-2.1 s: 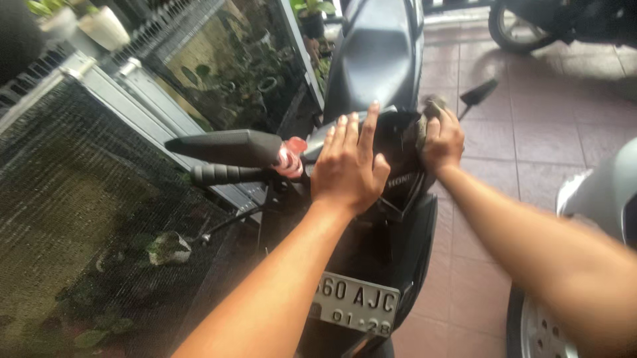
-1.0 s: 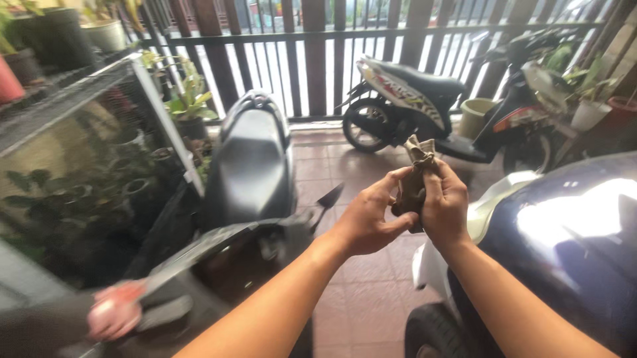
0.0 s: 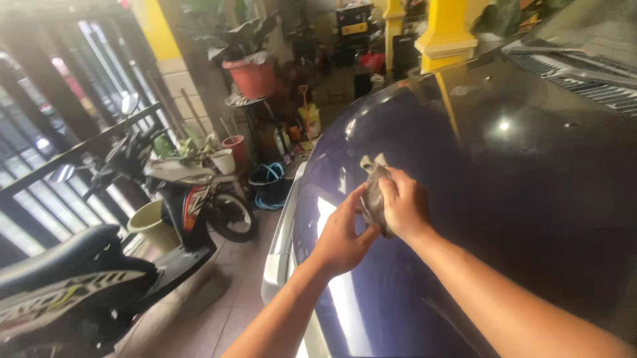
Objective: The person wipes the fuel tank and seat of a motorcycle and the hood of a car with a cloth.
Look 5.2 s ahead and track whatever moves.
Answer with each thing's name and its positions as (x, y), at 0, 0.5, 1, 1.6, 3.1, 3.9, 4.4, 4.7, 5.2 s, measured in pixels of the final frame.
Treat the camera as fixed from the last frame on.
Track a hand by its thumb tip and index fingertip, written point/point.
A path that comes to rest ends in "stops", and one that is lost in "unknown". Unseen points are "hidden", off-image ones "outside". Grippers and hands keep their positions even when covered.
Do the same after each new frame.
grey wiping cloth: (375, 194) (410, 214) (373, 173) (341, 213) (292, 254) (281, 247) (306, 152) (356, 127) (446, 102)
left hand: (380, 227)/(366, 182) (361, 210)/(362, 175) (308, 180)/(309, 155) (244, 177)/(250, 155) (212, 223)/(215, 200) (248, 207)/(252, 193) (303, 145)/(308, 144) (350, 116)/(356, 111) (408, 87)/(414, 86)
right hand: (383, 176)/(380, 167) (390, 216)/(393, 199) (340, 176)/(359, 159) (349, 210)/(353, 199) (303, 272)/(310, 261) (287, 240)/(289, 238) (292, 152)/(298, 132) (341, 130)/(362, 107) (419, 109)/(440, 99)

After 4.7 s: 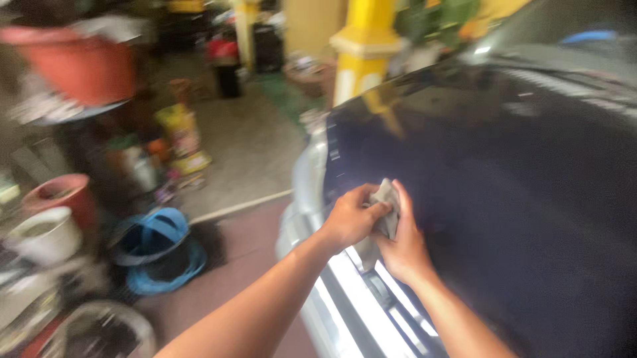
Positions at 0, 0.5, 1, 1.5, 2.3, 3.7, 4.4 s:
grey wiping cloth: (381, 214) (502, 160) (501, 89) (587, 150) (450, 132) (547, 155) (524, 100)
left hand: (387, 206)/(379, 188) (430, 135)/(434, 132) (401, 85)/(405, 82) (437, 91)/(444, 87) (532, 102)/(543, 95) (561, 95)/(575, 87) (529, 94)/(539, 87)
right hand: (371, 231)/(398, 183) (466, 171)/(489, 155) (468, 105)/(488, 94) (548, 155)/(582, 154) (434, 138)/(441, 139) (528, 172)/(533, 161) (495, 124)/(499, 119)

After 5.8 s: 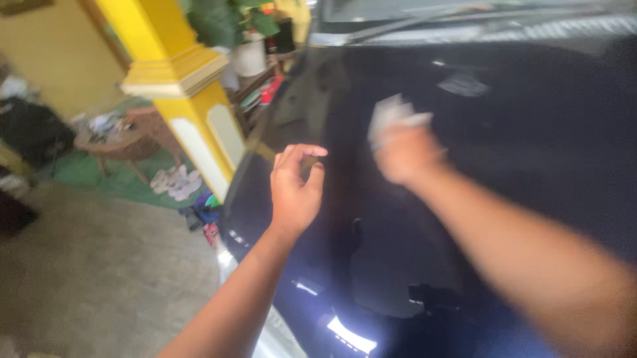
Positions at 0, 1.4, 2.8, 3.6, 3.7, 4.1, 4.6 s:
grey wiping cloth: (396, 121) (387, 98) (425, 205) outside outside outside outside
left hand: (321, 162)/(324, 152) (284, 164)/(280, 146) (562, 160)/(576, 139) outside (635, 296)/outside (627, 298)/(628, 255) (612, 285)/(615, 259)
right hand: (386, 150)/(393, 143) (367, 115)/(370, 107) (426, 255)/(424, 223) outside outside outside outside

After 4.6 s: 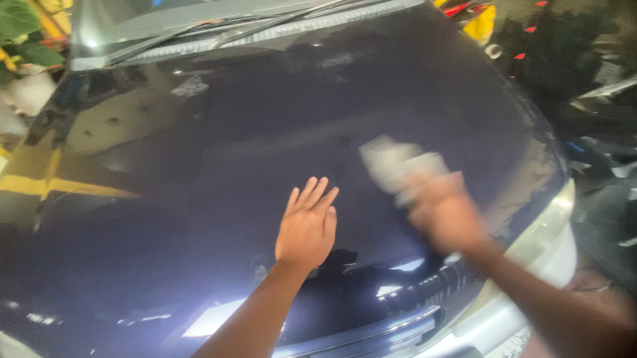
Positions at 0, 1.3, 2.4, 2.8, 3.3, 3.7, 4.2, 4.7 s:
grey wiping cloth: (400, 167) (312, 157) (430, 145) (416, 107) (424, 53) (433, 97) outside (441, 52)
left hand: (329, 208)/(332, 189) (391, 97)/(391, 86) (417, 108)/(415, 91) (431, 88)/(425, 70) (452, 61)/(443, 47) (456, 7)/outside (438, 23)/(434, 14) (439, 11)/(436, 0)
right hand: (421, 207)/(417, 181) (341, 171)/(329, 162) (428, 188)/(411, 164) (428, 139)/(410, 126) (431, 86)/(414, 69) (463, 104)/(448, 107) (409, 16)/(397, 3) (455, 57)/(442, 59)

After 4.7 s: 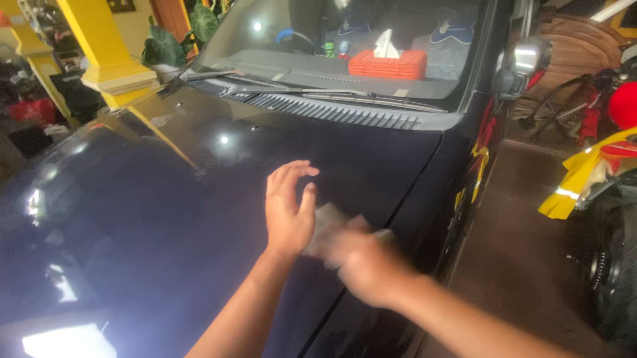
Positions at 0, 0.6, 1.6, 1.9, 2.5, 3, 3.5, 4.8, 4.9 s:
grey wiping cloth: (336, 233) (445, 116) (302, 236) (358, 135) (202, 276) (310, 172) (488, 120) outside outside
left hand: (309, 187)/(311, 173) (327, 201)/(326, 184) (245, 217)/(242, 199) (265, 245)/(249, 225) (155, 303)/(146, 282) (215, 267)/(204, 252) (255, 250)/(247, 233) outside outside
right hand: (356, 250)/(330, 242) (460, 138)/(442, 118) (321, 258)/(303, 238) (362, 146)/(367, 132) (240, 302)/(208, 299) (336, 180)/(331, 171) (481, 142)/(479, 131) outside outside

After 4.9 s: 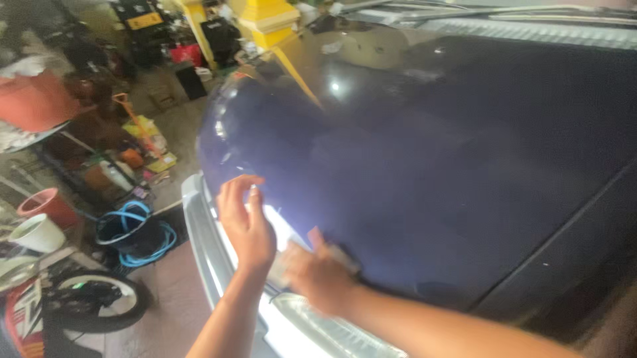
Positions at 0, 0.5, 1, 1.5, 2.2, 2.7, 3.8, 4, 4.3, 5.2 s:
grey wiping cloth: (314, 261) (395, 137) (436, 106) (282, 254) (271, 244) (281, 138) (256, 107) (335, 64) (250, 74) (260, 49)
left hand: (258, 191)/(262, 181) (276, 206)/(282, 198) (243, 234)/(254, 220) (226, 277)/(232, 268) (129, 263)/(139, 254) (154, 186)/(159, 176) (173, 99)/(177, 92) (173, 93)/(176, 87) (185, 80)/(189, 73) (215, 44)/(218, 40)
right hand: (292, 276)/(289, 264) (386, 150)/(383, 137) (464, 118)/(461, 108) (278, 264)/(272, 256) (269, 245)/(258, 242) (277, 150)/(277, 140) (255, 111)/(259, 108) (326, 76)/(335, 71) (247, 85)/(250, 74) (250, 67)/(257, 62)

